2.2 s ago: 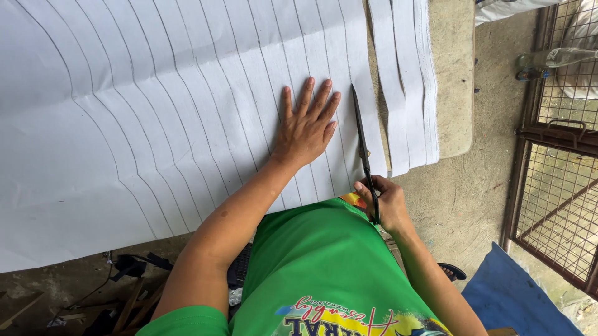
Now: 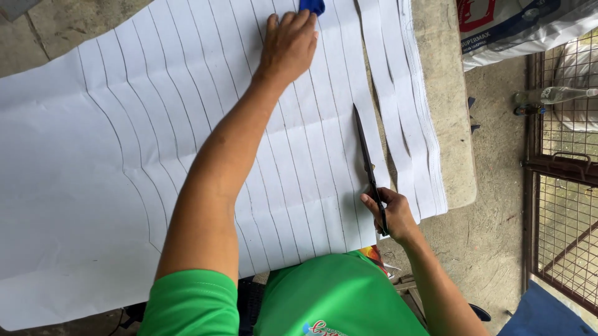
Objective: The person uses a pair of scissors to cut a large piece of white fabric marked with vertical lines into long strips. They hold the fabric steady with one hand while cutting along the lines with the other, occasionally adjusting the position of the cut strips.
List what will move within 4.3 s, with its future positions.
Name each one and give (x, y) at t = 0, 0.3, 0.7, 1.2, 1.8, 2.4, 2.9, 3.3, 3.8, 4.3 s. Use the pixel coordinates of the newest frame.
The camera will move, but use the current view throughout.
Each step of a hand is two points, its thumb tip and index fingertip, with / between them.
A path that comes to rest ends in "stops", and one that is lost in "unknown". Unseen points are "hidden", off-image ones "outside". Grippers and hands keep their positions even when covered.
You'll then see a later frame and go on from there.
large black scissors: (369, 168) (368, 165) (368, 167) (367, 147) (363, 127) (359, 111) (352, 92) (351, 82) (349, 61) (345, 44)
left hand: (316, 33)/(313, 15) (282, 5)/outside (327, 65)/(324, 33) (328, 64)/(325, 31) (327, 64)/(326, 30) (321, 63)/(325, 30) stops
right hand: (361, 197)/(365, 200) (359, 192)/(364, 198) (361, 196)/(376, 208) (359, 175)/(367, 186) (355, 155)/(362, 166) (350, 139)/(364, 155) (343, 119)/(362, 138) (342, 108)/(362, 126) (338, 88)/(358, 108) (335, 67)/(351, 93)

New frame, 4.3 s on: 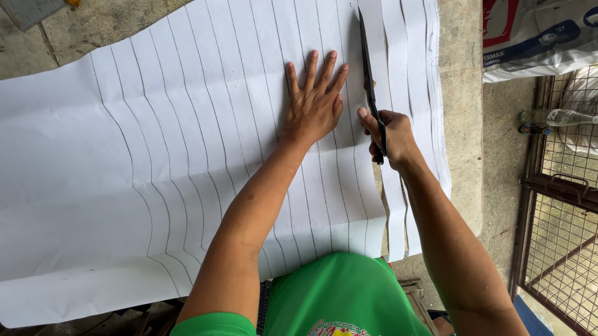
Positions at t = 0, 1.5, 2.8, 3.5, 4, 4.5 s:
large black scissors: (370, 86) (376, 65) (346, 222) (392, 293) (376, 294) (368, 286)
large lined white fabric sheet: (192, 154) (192, 154) (134, 219) (187, 257) (215, 284) (215, 284)
left hand: (341, 97)/(348, 64) (340, 94)/(347, 63) (314, 226)/(316, 206) (335, 247)/(337, 226) stops
right hand: (358, 108)/(371, 133) (364, 101)/(370, 116) (342, 254)/(347, 245) (394, 325)/(391, 311) (383, 328)/(374, 316) (367, 320)/(366, 308)

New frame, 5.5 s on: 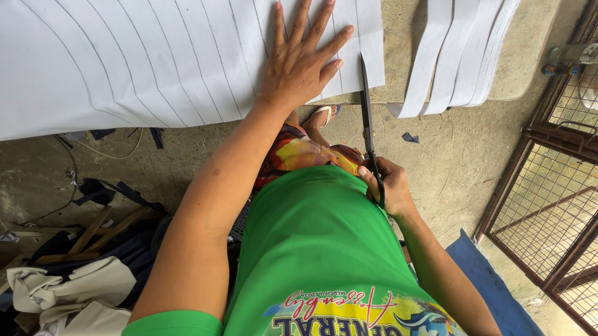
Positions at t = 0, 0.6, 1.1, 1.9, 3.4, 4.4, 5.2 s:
large black scissors: (368, 133) (366, 119) (365, 123) (363, 104) (362, 41) (363, 3) outside
left hand: (340, 60)/(353, 27) (343, 79)/(346, 36) (342, 59)/(348, 24) (335, 34)/outside outside outside outside
right hand: (359, 168)/(361, 173) (354, 153)/(358, 160) (352, 149)/(356, 159) (349, 139)/(355, 150) (345, 79)/(353, 98) (344, 47)/(368, 69) (349, 33)/(361, 59)

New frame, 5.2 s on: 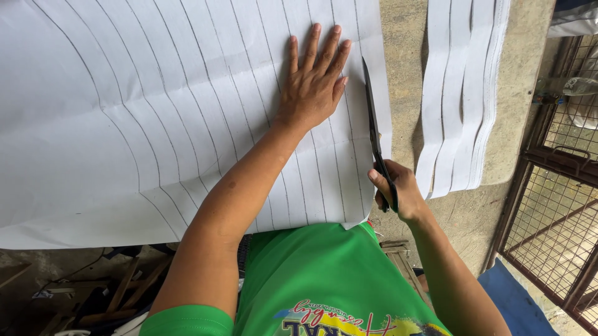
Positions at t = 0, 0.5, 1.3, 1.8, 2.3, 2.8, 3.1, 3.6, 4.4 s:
large black scissors: (375, 136) (372, 127) (369, 119) (373, 112) (369, 78) (367, 54) (365, 52) (364, 19) outside
left hand: (346, 75)/(350, 41) (345, 75)/(345, 37) (350, 92)/(347, 61) outside outside outside outside outside outside
right hand: (366, 172)/(376, 182) (361, 158)/(377, 173) (356, 149)/(360, 164) (361, 146)/(379, 162) (358, 114)/(375, 130) (353, 89)/(377, 110) (349, 87)/(369, 109) (347, 56)/(378, 79) (337, 17)/(370, 43)

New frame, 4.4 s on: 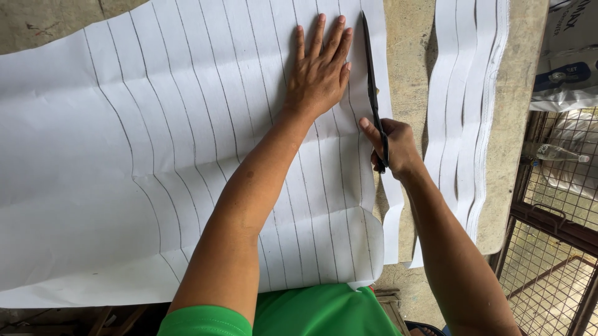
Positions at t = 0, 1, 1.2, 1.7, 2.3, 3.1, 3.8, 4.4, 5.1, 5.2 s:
large black scissors: (373, 91) (372, 64) (370, 54) (368, 37) (364, 22) (404, 216) (384, 227) (387, 227) (431, 259) (432, 264)
long white fabric strip: (385, 103) (385, 103) (385, 103) (385, 103) (385, 103) (424, 138) (430, 142) (582, 189) (506, 128) (501, 134)
right hand: (358, 119)/(384, 141) (358, 93)/(386, 115) (357, 85)/(387, 107) (357, 61)/(369, 95) (349, 49)/(378, 75) (383, 236)/(399, 229) (372, 248)/(386, 246) (374, 250)/(389, 247) (405, 275)/(415, 277) (407, 278)/(415, 280)

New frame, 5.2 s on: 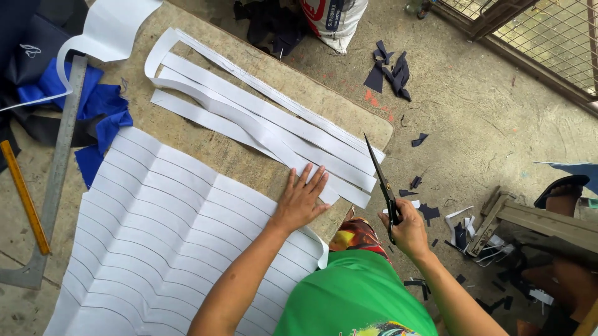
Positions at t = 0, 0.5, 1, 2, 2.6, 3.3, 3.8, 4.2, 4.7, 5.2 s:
large black scissors: (385, 184) (408, 193) (428, 198) (436, 196) (349, 216) (313, 257) (378, 263) (366, 261) (361, 259) (362, 257)
large lined white fabric sheet: (157, 266) (157, 266) (157, 266) (173, 303) (159, 325) outside outside outside stops
long white fabric strip: (243, 119) (250, 127) (246, 136) (278, 148) stops
left hand: (329, 201)/(328, 176) (328, 199)/(325, 173) (328, 194)/(325, 170) (269, 223)/(248, 212) (198, 265)/(174, 262) (200, 262)/(182, 258) (288, 243)/(271, 229) (304, 250)/(288, 235) stops
right hand: (379, 213)/(391, 206) (400, 221)/(410, 214) (418, 225)/(422, 216) (427, 226)/(433, 215) (366, 249)/(363, 230) (327, 283)/(330, 274) (404, 298)/(402, 287) (388, 290)/(388, 280) (380, 290)/(380, 277) (380, 284)/(390, 283)

